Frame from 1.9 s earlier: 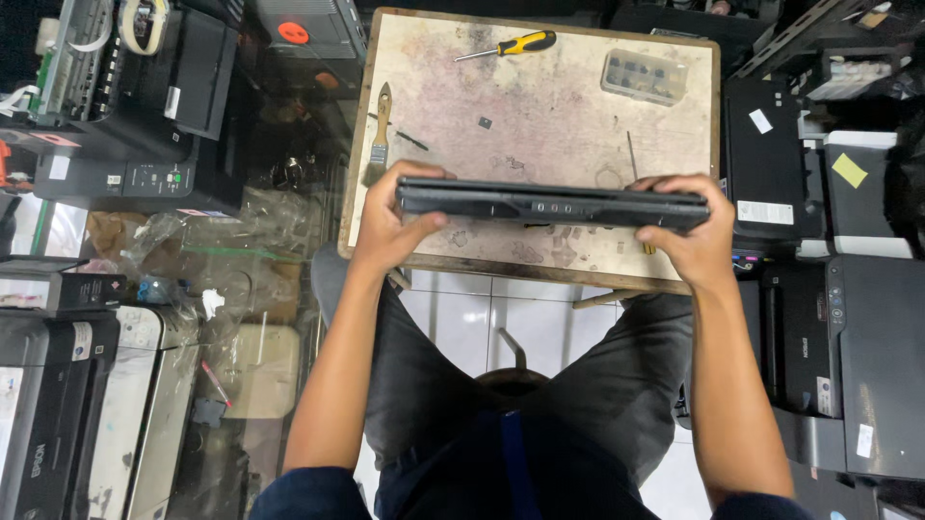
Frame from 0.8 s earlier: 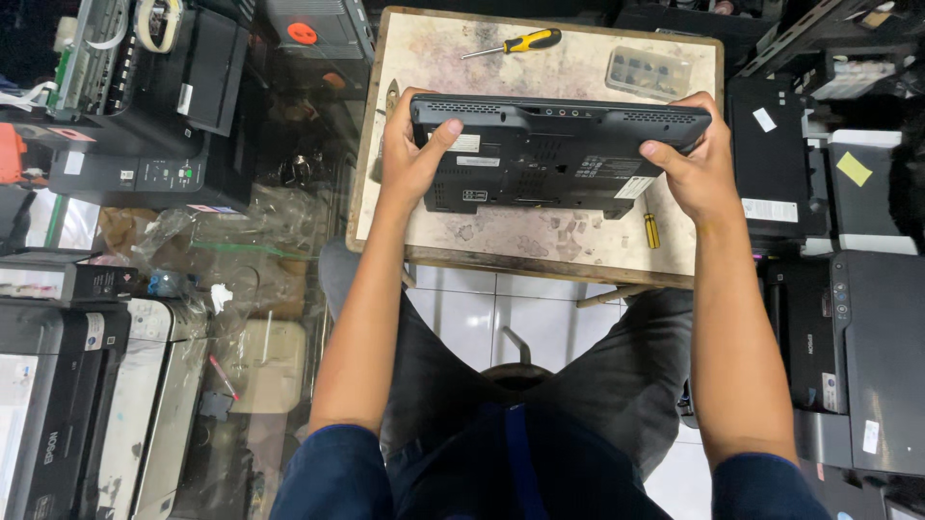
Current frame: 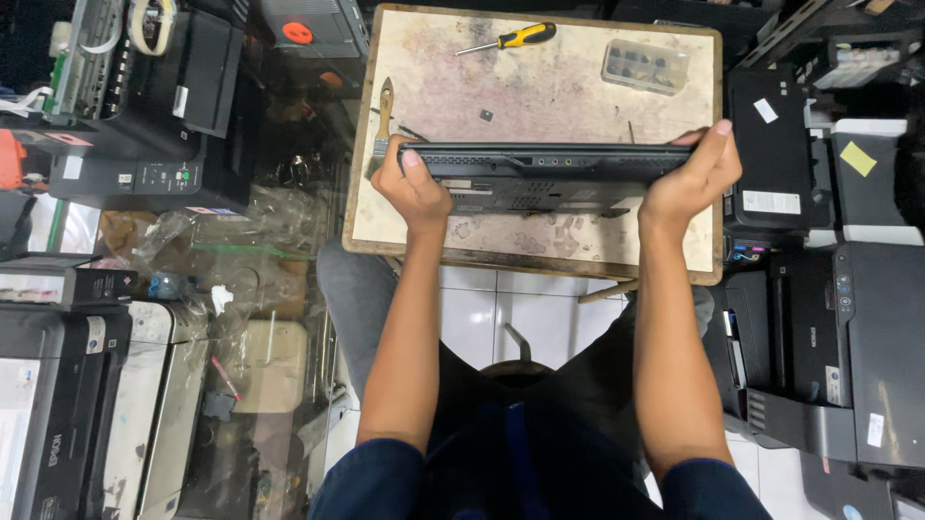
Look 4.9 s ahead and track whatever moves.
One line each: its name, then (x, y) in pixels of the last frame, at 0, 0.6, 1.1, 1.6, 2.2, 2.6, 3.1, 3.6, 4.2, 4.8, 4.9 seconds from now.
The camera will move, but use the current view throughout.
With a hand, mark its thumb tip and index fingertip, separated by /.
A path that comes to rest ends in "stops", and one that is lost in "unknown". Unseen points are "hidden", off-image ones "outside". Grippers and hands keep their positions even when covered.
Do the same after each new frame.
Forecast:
black laptop: (543, 176) (536, 155) (527, 168) (526, 199) stops
long thin yellow-handled screwdriver: (632, 136) (632, 136) (632, 136) (632, 136) (632, 136) (632, 136) (632, 136) (643, 197) (600, 152) (512, 96) (511, 92)
left hand: (403, 152)/(422, 163) (434, 135)/(427, 122) (438, 121)/(426, 133) (441, 157)/(424, 160) (458, 172)/(432, 125) (516, 173)/(514, 146) (466, 154)/(477, 143) (476, 160)/(486, 152) (516, 189)/(506, 162) (492, 142)/(499, 122) (482, 138)/(492, 126)
right hand: (728, 123)/(682, 150) (718, 84)/(686, 101) (649, 64)/(641, 89) (606, 107)/(612, 126) (606, 125)/(612, 133) (635, 123)/(638, 124) (678, 174)/(674, 176) (642, 220)/(650, 196) (618, 159)/(625, 151) (520, 88)/(534, 89) (520, 84)/(534, 86)

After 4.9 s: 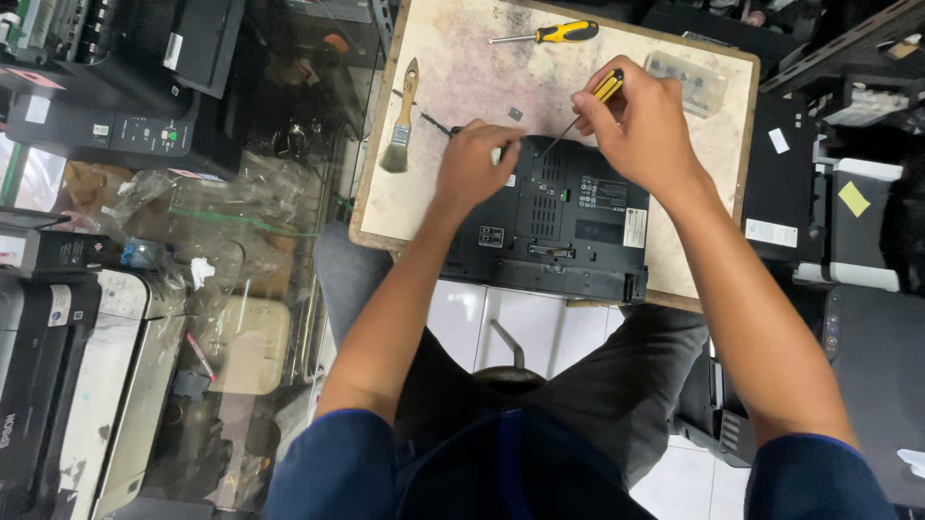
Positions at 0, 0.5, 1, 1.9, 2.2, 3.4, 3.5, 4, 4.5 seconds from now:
long thin yellow-handled screwdriver: (581, 114) (594, 97) (591, 96) (613, 117) (620, 116) (605, 122) (604, 117) (613, 129) (614, 121)
left hand: (515, 143)/(526, 131) (535, 141)/(550, 126) (542, 146)/(552, 144) (542, 148)/(549, 143) (548, 149)/(550, 141) stops
right hand: (577, 97)/(592, 102) (589, 81)/(601, 92) (576, 72)/(595, 81) (579, 76)/(570, 76) (576, 68)/(600, 53) (557, 136)/(551, 106) (534, 116)/(554, 106) (559, 90)/(583, 85) (575, 102)/(560, 98)

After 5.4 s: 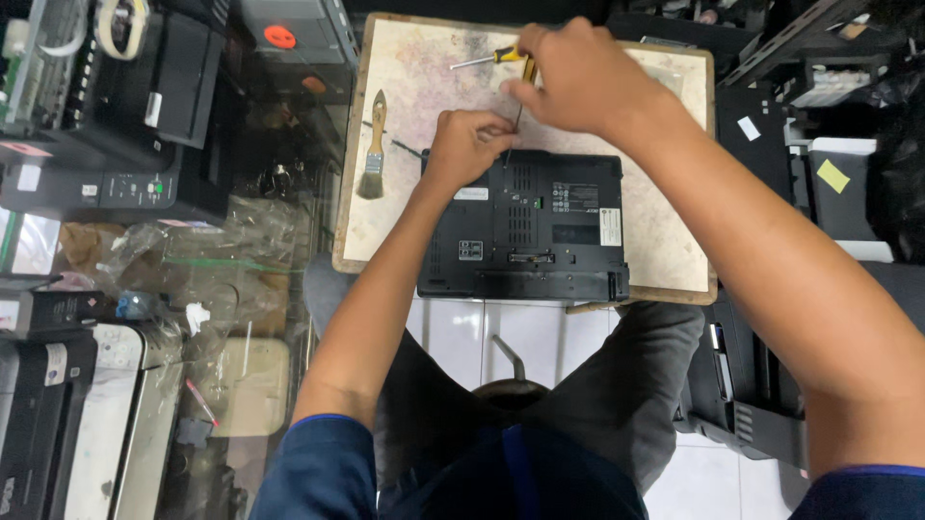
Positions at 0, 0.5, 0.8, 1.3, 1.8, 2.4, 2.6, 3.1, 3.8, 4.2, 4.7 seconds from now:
long thin yellow-handled screwdriver: (522, 101) (532, 102) (533, 115) (531, 112) (537, 114) (511, 114) (518, 119) (487, 88) (508, 119) (516, 120) (523, 137)
left hand: (521, 138)/(516, 131) (534, 146)/(527, 134) (530, 149)/(535, 130) (516, 145)/(526, 139) (526, 145)/(534, 131) (528, 149)/(508, 145) (523, 149)/(528, 144) (498, 139)/(503, 127) (514, 163)/(526, 157) (518, 162)/(528, 156) (522, 173)/(526, 172)
right hand: (510, 88)/(530, 55) (526, 88)/(523, 69) (536, 115)/(519, 90) (519, 97)/(528, 79) (537, 100)/(542, 102) (512, 107)/(515, 93) (547, 101)/(519, 106) (534, 143)/(522, 128) (507, 103)/(526, 113) (518, 108)/(528, 111) (509, 113)/(532, 129)

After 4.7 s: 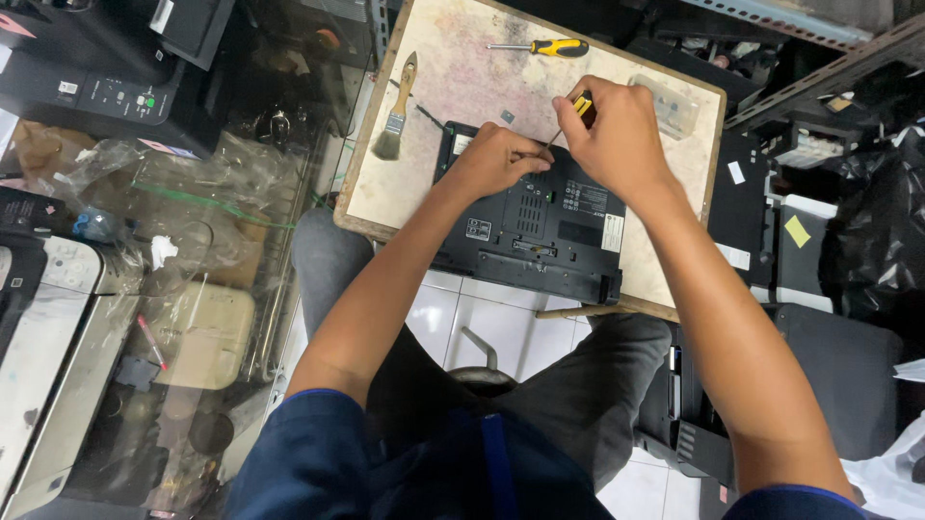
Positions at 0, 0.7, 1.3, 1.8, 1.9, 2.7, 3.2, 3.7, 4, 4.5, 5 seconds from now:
long thin yellow-handled screwdriver: (564, 126) (569, 129) (574, 136) (571, 137) (575, 134) (573, 127) (571, 130) (558, 142) (560, 143) (562, 143) (553, 141)
left hand: (547, 164)/(551, 164) (550, 173)/(549, 161) (556, 171)/(558, 153) (558, 172)/(560, 156) (557, 163)/(559, 161) (542, 166)/(544, 159) (545, 169)/(547, 160) (525, 183)/(529, 167) (535, 183)/(539, 170) (530, 179)/(540, 169) (532, 170)/(537, 173)
right hand: (557, 100)/(574, 121) (554, 137)/(553, 114) (574, 123)/(568, 94) (585, 142)/(562, 137) (568, 130)/(567, 118) (565, 103)/(584, 112) (577, 114)/(578, 116) (562, 129)/(565, 130) (570, 126)/(571, 129) (565, 124)/(576, 124) (557, 95)/(570, 114)

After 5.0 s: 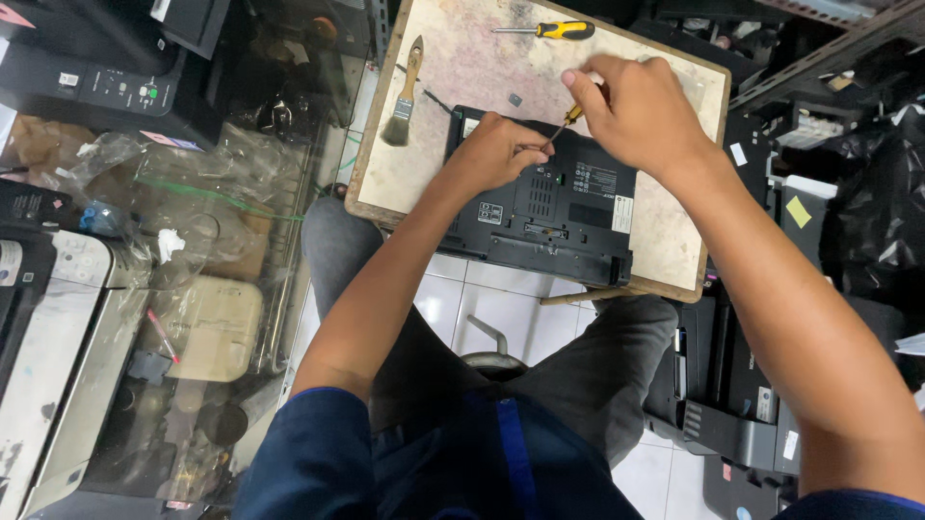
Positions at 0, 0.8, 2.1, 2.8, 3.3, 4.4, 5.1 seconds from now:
long thin yellow-handled screwdriver: (567, 123) (561, 125) (570, 127) (573, 126) (570, 134) (564, 163) (569, 172)
left hand: (543, 154)/(548, 157) (548, 163)/(542, 153) (556, 153)/(549, 157) (559, 154)/(549, 159) (540, 165)/(552, 156) (527, 205)/(533, 199) (551, 193)/(548, 201)
right hand: (572, 77)/(583, 96) (561, 110)/(564, 108) (577, 122)/(553, 102) (577, 131)/(557, 110) (574, 119)/(579, 118) (574, 143)/(574, 150) (592, 184)/(564, 190)

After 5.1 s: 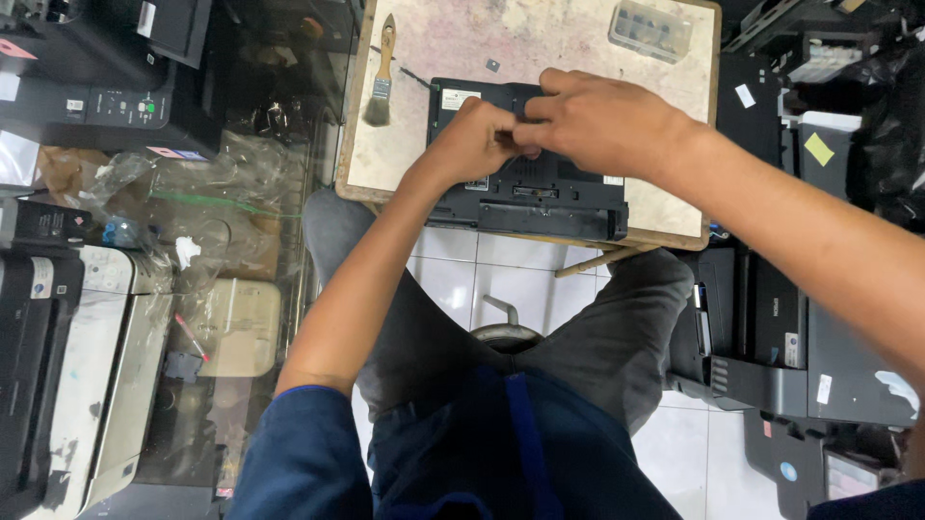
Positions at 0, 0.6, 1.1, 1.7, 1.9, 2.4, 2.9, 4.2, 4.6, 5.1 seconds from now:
long thin yellow-handled screwdriver: (543, 123) (547, 130) (539, 122) (529, 111) (540, 115) (544, 105) (543, 104) (447, 54) (447, 48) (450, 58)
left hand: (531, 149)/(528, 158) (541, 146)/(537, 147) (530, 148)/(525, 140) (537, 144)/(509, 138) (532, 140)/(537, 141) (536, 143)/(516, 145) (538, 145)/(526, 137) (478, 92)/(471, 77) (475, 88)/(470, 76) (472, 99)/(470, 88)
right hand: (569, 133)/(541, 143) (545, 101)/(555, 102) (507, 116)/(532, 110) (537, 117)/(525, 120) (552, 120)/(536, 129) (522, 119)/(518, 98) (525, 115)/(514, 108) (501, 164)/(539, 127) (499, 150)/(545, 111) (491, 157)/(547, 118)

